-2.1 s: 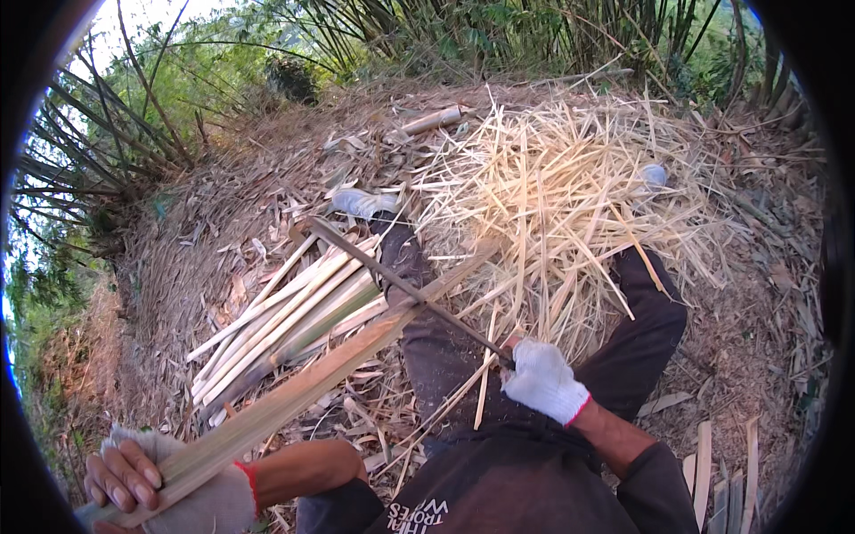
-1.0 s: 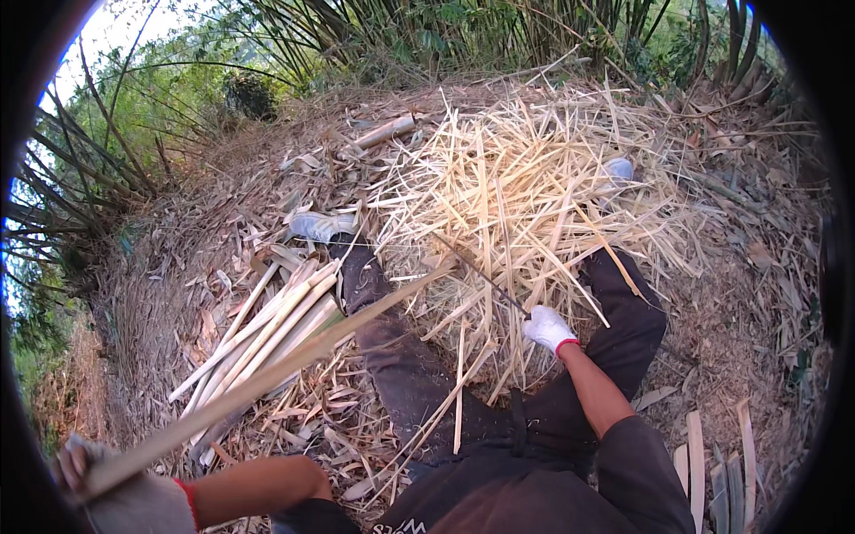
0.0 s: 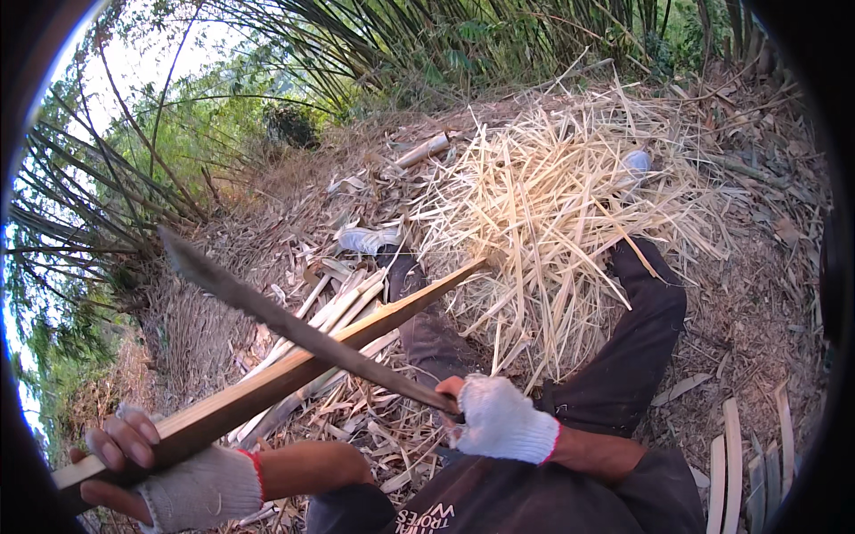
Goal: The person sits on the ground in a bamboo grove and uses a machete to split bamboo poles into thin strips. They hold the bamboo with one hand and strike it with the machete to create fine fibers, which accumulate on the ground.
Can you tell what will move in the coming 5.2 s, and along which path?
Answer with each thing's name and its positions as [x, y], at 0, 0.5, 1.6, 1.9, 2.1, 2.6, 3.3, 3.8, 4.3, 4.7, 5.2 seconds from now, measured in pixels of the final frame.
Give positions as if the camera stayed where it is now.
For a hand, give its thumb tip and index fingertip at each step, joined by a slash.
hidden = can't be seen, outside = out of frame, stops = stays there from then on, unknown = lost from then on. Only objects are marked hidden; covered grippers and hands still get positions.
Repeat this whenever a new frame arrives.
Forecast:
long split bamboo slat: [314, 358] [303, 364] [319, 352] [333, 336] [334, 328] [347, 306] [283, 336] [320, 355] [338, 363] [352, 354] [363, 347]
machete: [334, 350] [357, 340] [413, 306] [443, 286] [420, 300] [513, 282] [487, 263] [358, 358] [436, 324] [435, 329] [488, 306]
left hand: [92, 492]/[87, 449] [98, 483]/[101, 447] [94, 469]/[104, 445] [86, 450]/[103, 438] [79, 425]/[96, 419] [74, 375]/[79, 357] [90, 426]/[77, 367] [118, 459]/[105, 422] [138, 484]/[125, 455] [138, 468]/[130, 444] [142, 470]/[131, 441]
right hand: [452, 412]/[452, 390] [454, 409]/[457, 389] [472, 374]/[474, 357] [494, 350]/[499, 342] [489, 348]/[493, 339] [535, 325]/[538, 325] [530, 327]/[535, 324] [457, 401]/[463, 382] [500, 373]/[504, 362] [503, 371]/[504, 362] [527, 346]/[534, 346]

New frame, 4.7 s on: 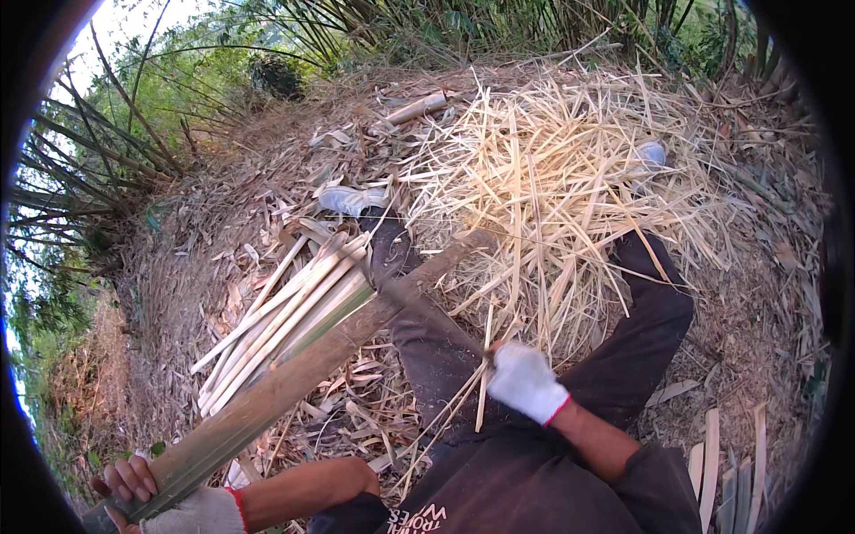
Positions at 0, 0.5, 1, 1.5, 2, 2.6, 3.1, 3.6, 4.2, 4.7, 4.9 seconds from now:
long split bamboo slat: [337, 347] [348, 334] [357, 325] [359, 323] [360, 325] [360, 319] [332, 338] [333, 349] [344, 329] [271, 285] [224, 171]
machete: [427, 311] [484, 286] [492, 280] [504, 266] [505, 267] [464, 289] [444, 295] [440, 306] [403, 302] [479, 276] [516, 264]
left hand: [115, 502]/[101, 475] [119, 499]/[101, 465] [108, 502]/[88, 468] [106, 509]/[96, 483] [118, 521]/[93, 487] [126, 484]/[100, 448] [120, 479]/[97, 444] [133, 507]/[101, 472] [121, 502]/[87, 460] [34, 349]/[36, 318] unknown
right hand: [499, 363]/[500, 352] [523, 334]/[529, 333] [525, 329]/[531, 325] [529, 319]/[537, 319] [528, 318]/[533, 315] [506, 339]/[514, 329] [494, 354]/[500, 346] [495, 358]/[499, 346] [488, 351]/[495, 339] [518, 333]/[524, 325] [543, 318]/[546, 323]

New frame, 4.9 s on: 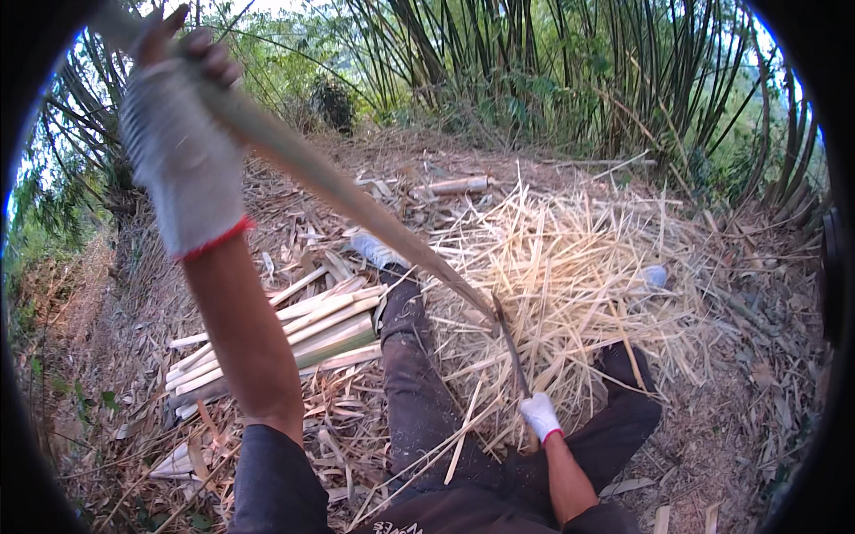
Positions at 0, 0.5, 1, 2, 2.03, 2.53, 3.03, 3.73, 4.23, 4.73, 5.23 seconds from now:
long split bamboo slat: [341, 194] [396, 134] [424, 241] [450, 310] [452, 313] [471, 325] [490, 340] [472, 375] [471, 367] [480, 345] [494, 346]
machete: [512, 350] [513, 353] [540, 335] [505, 322] [490, 323] [489, 353] [609, 243] [512, 360] [486, 387] [528, 313] [605, 248]
left hand: [167, 17]/[199, 15] [481, 279]/[471, 268] [435, 286]/[439, 297] [433, 383]/[434, 383] [434, 386]/[434, 385] [435, 418]/[430, 417] [407, 463]/[398, 455] [438, 408]/[444, 421] [438, 401]/[434, 427] [425, 408]/[422, 441] [399, 445]/[399, 452]
right hand: [524, 402]/[525, 407] [513, 400]/[510, 404] [532, 388]/[535, 383] [547, 386]/[552, 376] [548, 385]/[553, 375] [571, 368]/[578, 361] [635, 294]/[640, 295] [578, 401]/[582, 396] [550, 416]/[555, 411] [588, 357]/[594, 353] [646, 306]/[651, 303]

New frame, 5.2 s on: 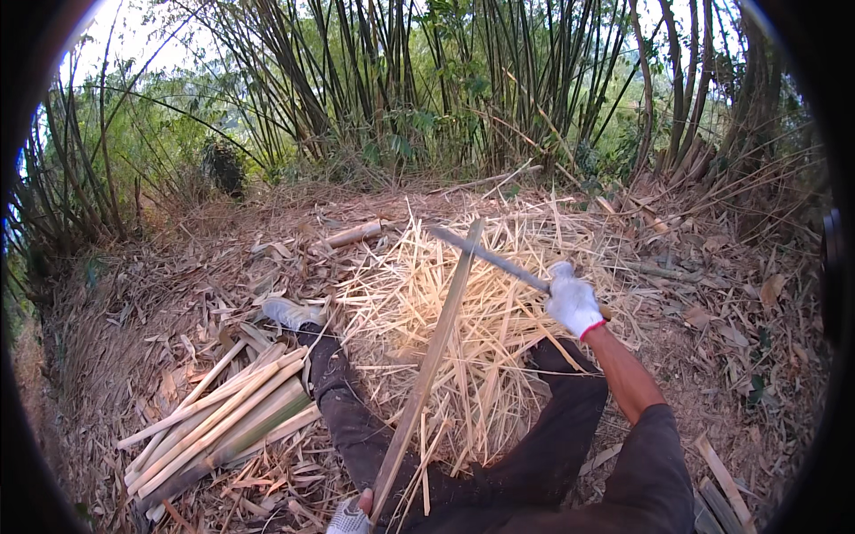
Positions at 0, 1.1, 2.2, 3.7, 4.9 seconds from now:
long split bamboo slat: [422, 380] [406, 411] [411, 386] [410, 356] [412, 362]
machete: [501, 263] [437, 388] [491, 256] [411, 406] [434, 349]
left hand: [368, 496]/[371, 502] [403, 450]/[418, 453] [378, 516]/[383, 508] [395, 443]/[405, 439] [362, 508]/[377, 504]
right hand: [554, 301]/[558, 297] [505, 410]/[507, 404] [529, 295]/[534, 298] [503, 382]/[508, 374] [515, 332]/[517, 328]

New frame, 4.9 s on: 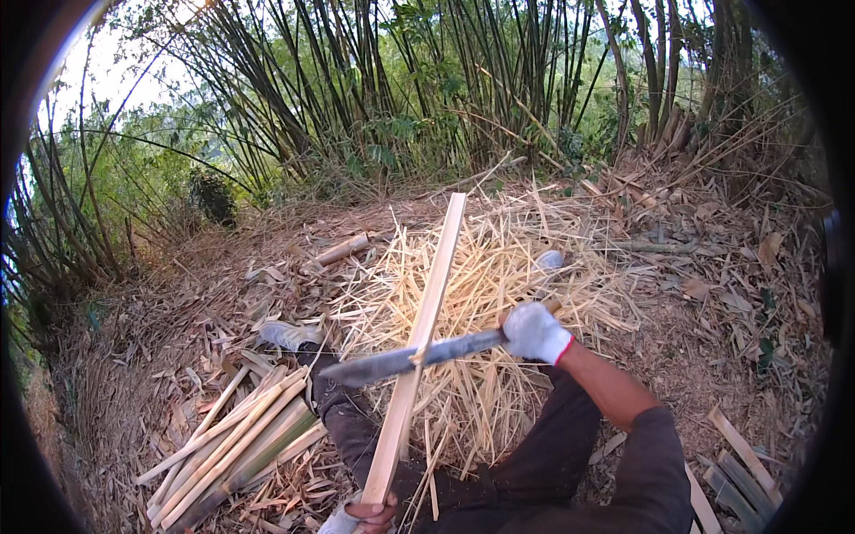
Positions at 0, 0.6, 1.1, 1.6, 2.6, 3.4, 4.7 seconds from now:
long split bamboo slat: [412, 367] [398, 375] [401, 368] [403, 372] [366, 366] [392, 357] [393, 357]
machete: [434, 352] [456, 313] [403, 395] [472, 282] [399, 382] [414, 349] [509, 233]
left hand: [373, 515]/[388, 511] [403, 443]/[406, 439] [404, 453]/[400, 453] [400, 476]/[403, 468] [382, 459]/[386, 450] [388, 485]/[391, 474] [383, 471]/[401, 469]
right hand: [514, 327]/[516, 323] [524, 344]/[528, 340] [490, 388]/[494, 378] [507, 320]/[510, 315] [484, 382]/[488, 373] [492, 330]/[496, 324] [550, 292]/[560, 290]

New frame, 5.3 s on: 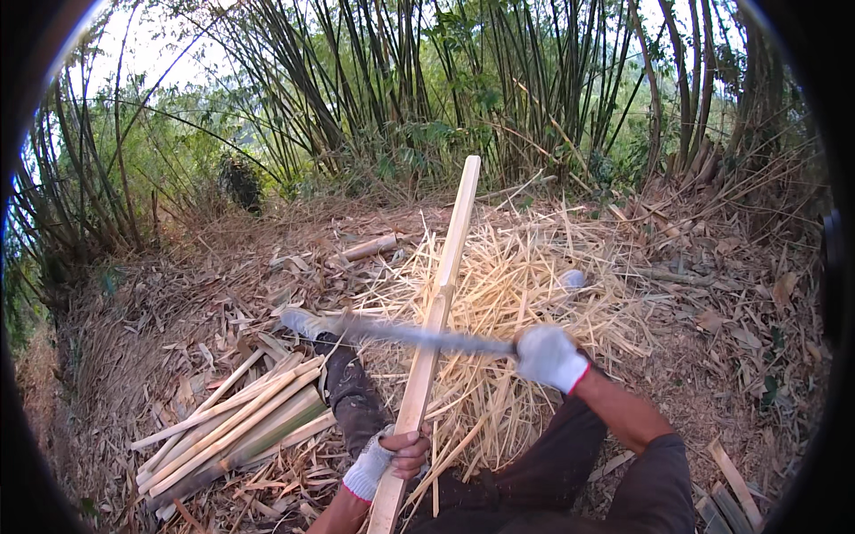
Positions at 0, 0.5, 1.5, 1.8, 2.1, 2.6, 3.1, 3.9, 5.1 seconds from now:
long split bamboo slat: [429, 344] [448, 341] [439, 345] [428, 341] [445, 344] [443, 345] [449, 360] [448, 350] [423, 338]
machete: [448, 340] [488, 269] [588, 233] [494, 291] [463, 300] [467, 311] [490, 293] [449, 376] [535, 247]
left hand: [412, 433]/[428, 431] [408, 453]/[427, 448] [394, 492]/[408, 482] [421, 427]/[431, 420] [432, 434]/[440, 425] [418, 470]/[424, 461] [395, 508]/[398, 503] [411, 463]/[398, 456] [392, 472]/[412, 469]
right hand: [525, 346]/[533, 344] [540, 317]/[545, 315] [598, 278]/[604, 279] [549, 342]/[554, 336] [530, 338]/[539, 334] [539, 331]/[542, 328] [559, 304]/[563, 302] [534, 368]/[539, 361] [572, 314]/[577, 314]

